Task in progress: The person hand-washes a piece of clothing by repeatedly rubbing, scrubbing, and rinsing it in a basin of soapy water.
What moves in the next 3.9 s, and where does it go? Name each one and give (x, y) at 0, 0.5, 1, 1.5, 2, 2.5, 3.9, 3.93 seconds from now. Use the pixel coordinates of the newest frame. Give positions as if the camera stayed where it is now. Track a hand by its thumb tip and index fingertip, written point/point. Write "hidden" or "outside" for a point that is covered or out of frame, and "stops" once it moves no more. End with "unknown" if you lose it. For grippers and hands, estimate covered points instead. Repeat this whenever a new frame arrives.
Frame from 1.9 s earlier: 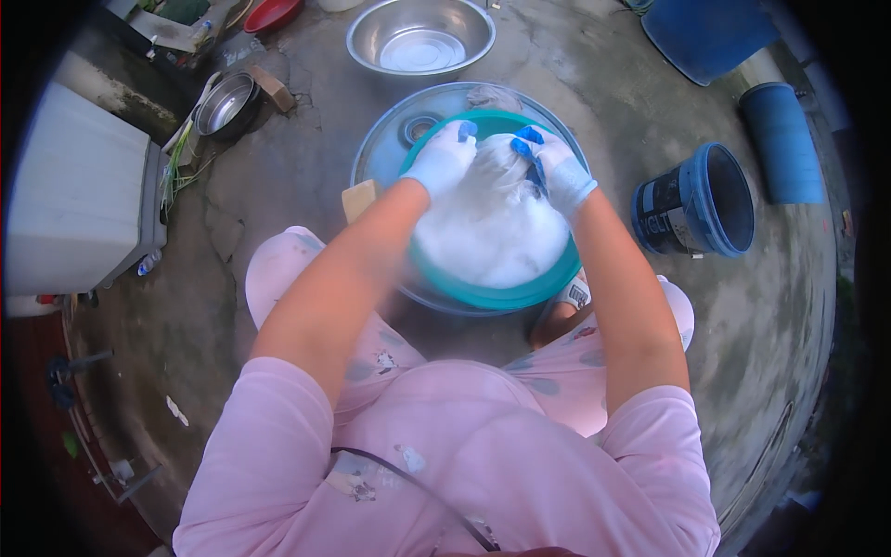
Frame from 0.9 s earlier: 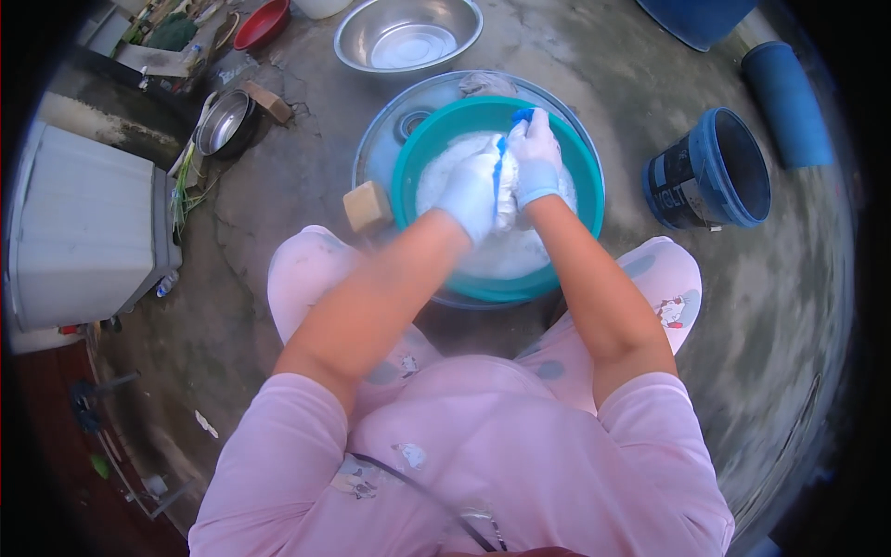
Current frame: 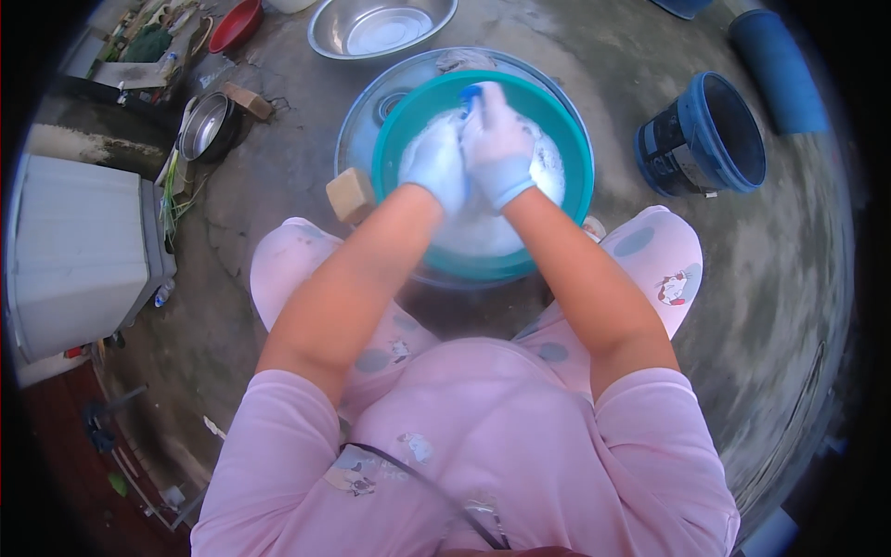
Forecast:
white garment with dark red print: (466, 156) (462, 152) (481, 157) (490, 150) (445, 112) (497, 169) hidden hidden
left hand: (465, 114)/(492, 114) (446, 113)/(469, 110) (475, 119)/(500, 117) (463, 94)/(500, 107) (397, 63)/(435, 48) (519, 154)/(532, 146) (472, 203)/(470, 194) (471, 200)/(469, 192)
right hand: (470, 107)/(474, 100) (467, 109)/(473, 102) (489, 103)/(491, 97) (521, 70)/(506, 75) (490, 106)/(477, 90) (508, 91)/(514, 96) (366, 273)/(364, 259) (365, 269)/(363, 255)

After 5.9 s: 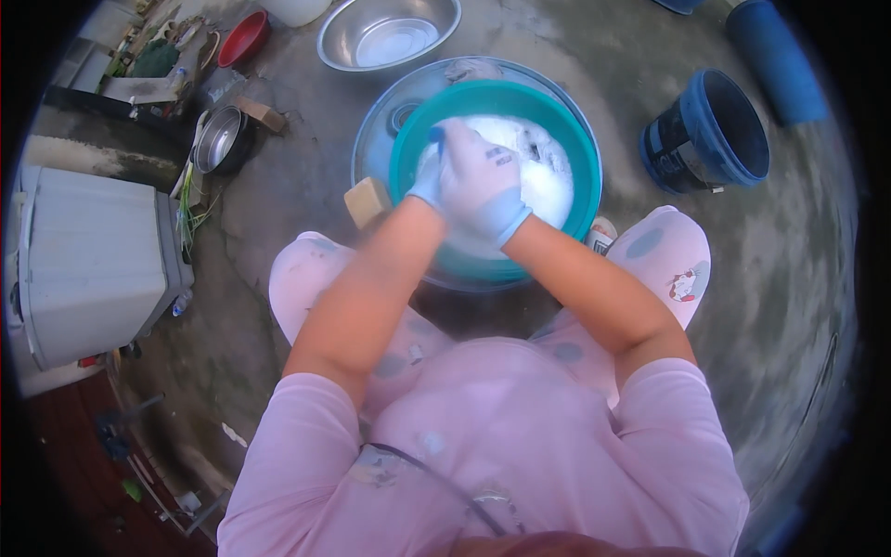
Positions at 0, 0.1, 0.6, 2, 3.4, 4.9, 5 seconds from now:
white garment with dark red print: (490, 156) (484, 181) (480, 178) (476, 141) (473, 134) (476, 201) (502, 199)
left hand: (484, 149)/(506, 137) (467, 150)/(497, 137) (509, 158)/(523, 143) (478, 129)/(493, 132) (438, 66)/(461, 51) (467, 133)/(491, 132) (490, 140)/(511, 141)
right hand: (487, 123)/(491, 112) (498, 120)/(501, 108) (481, 139)/(492, 114) (452, 131)/(460, 117) (488, 128)/(477, 102) (465, 136)/(469, 121) (508, 111)/(514, 107)

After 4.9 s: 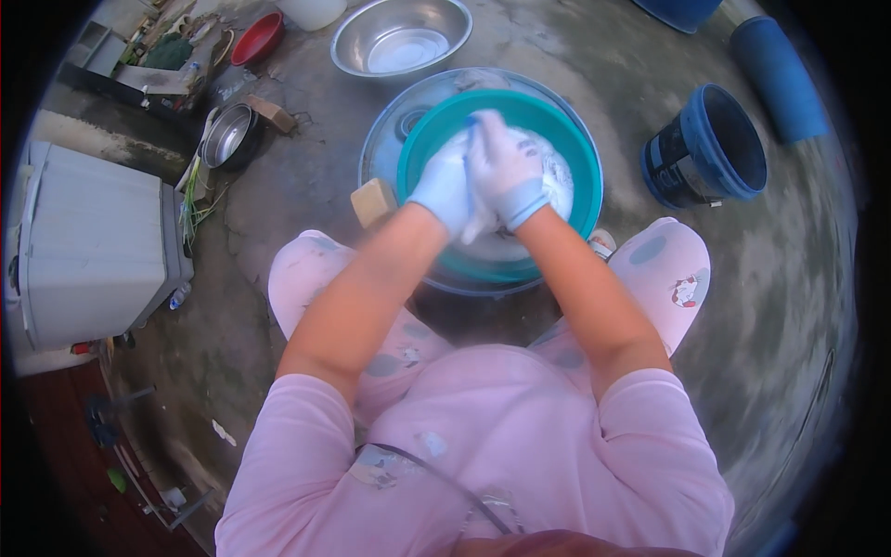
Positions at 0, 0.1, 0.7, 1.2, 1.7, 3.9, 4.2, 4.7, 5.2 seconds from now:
white garment with dark red print: (480, 202) (505, 202) (504, 195) (515, 185) (515, 181) (522, 191) (507, 176) (511, 172) (507, 158)
left hand: (474, 138)/(497, 138) (496, 146)/(515, 147) (497, 144)/(515, 139) (486, 146)/(503, 143) (512, 142)/(522, 139) (499, 132)/(515, 131) (460, 108)/(485, 120) (496, 117)/(495, 105) (464, 113)/(475, 100)
right hand: (473, 138)/(478, 125) (514, 118)/(520, 115) (501, 125)/(504, 121) (468, 152)/(473, 143) (546, 118)/(541, 120) (509, 114)/(512, 117) (510, 117)/(514, 116) (510, 114)/(505, 104) (550, 99)/(531, 80)

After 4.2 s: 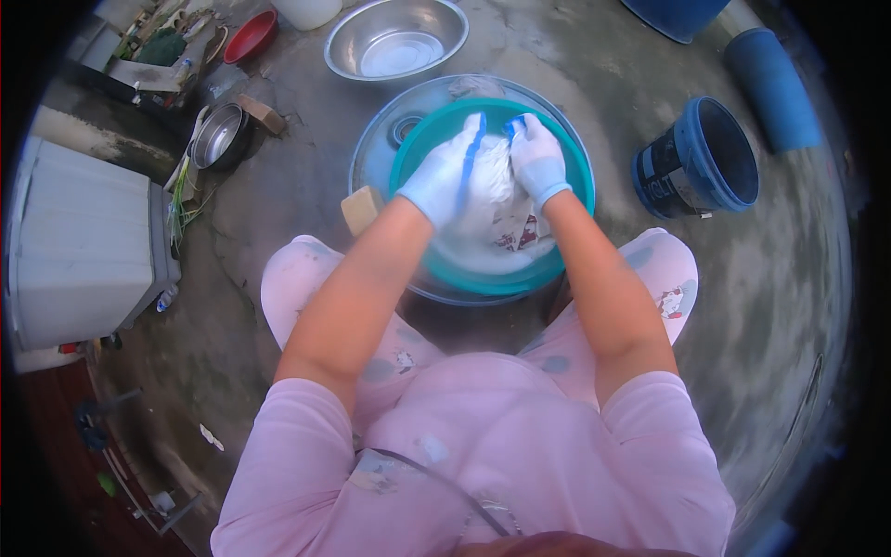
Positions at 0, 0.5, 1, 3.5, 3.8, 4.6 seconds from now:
white garment with dark red print: (497, 188) (502, 186) (498, 173) (501, 180) (505, 168) (473, 180)
left hand: (451, 118)/(476, 131) (489, 130)/(487, 116) (455, 126)/(467, 112) (468, 114)/(488, 127) (477, 154)/(479, 149) (461, 162)/(483, 137)
right hand: (502, 127)/(506, 126) (502, 127)/(498, 116) (545, 114)/(525, 92) (527, 111)/(520, 108) (573, 75)/(570, 64) (490, 132)/(494, 125)

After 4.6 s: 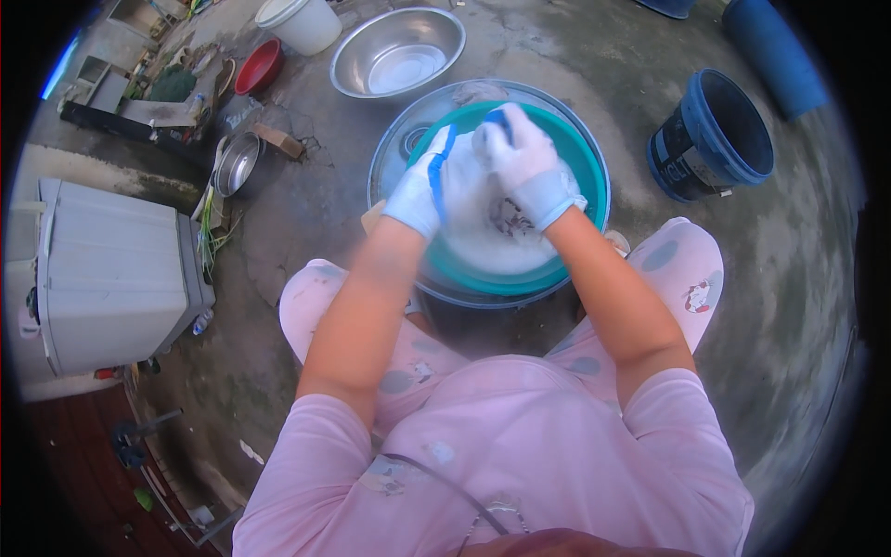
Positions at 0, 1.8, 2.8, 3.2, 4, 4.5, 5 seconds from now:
white garment with dark red print: (480, 184) (524, 196) (486, 175) (473, 175) (518, 193) (498, 191) (490, 195)
left hand: (468, 167)/(486, 140) (485, 176)/(494, 175) (420, 120)/(421, 117) (410, 115)/(418, 107) (491, 170)/(500, 161) (478, 161)/(489, 156) (465, 123)/(483, 124)
right hand: (486, 135)/(491, 127) (441, 181)/(443, 165) (517, 133)/(512, 131) (510, 172)/(509, 153) (460, 173)/(466, 157) (511, 136)/(516, 132) (473, 165)/(465, 125)

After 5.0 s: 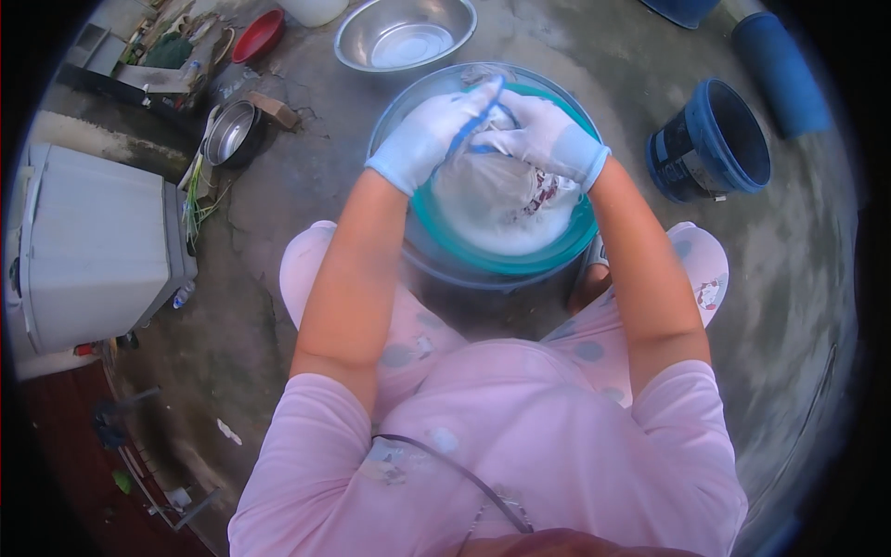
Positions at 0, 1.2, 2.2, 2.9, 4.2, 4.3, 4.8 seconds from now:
white garment with dark red print: (501, 174) (522, 170) (515, 139) (503, 167) (489, 210) (499, 211) (499, 202)
left hand: (483, 98)/(499, 103) (490, 116)/(509, 116) (449, 97)/(459, 98) (485, 123)/(506, 123) (460, 203)/(452, 198) (475, 194)/(469, 187) (505, 179)/(504, 166)
right hand: (488, 140)/(482, 101) (503, 101)/(511, 96) (562, 79)/(549, 71) (493, 124)/(495, 109) (480, 181)/(488, 174) (499, 172)/(506, 169) (511, 185)/(508, 159)

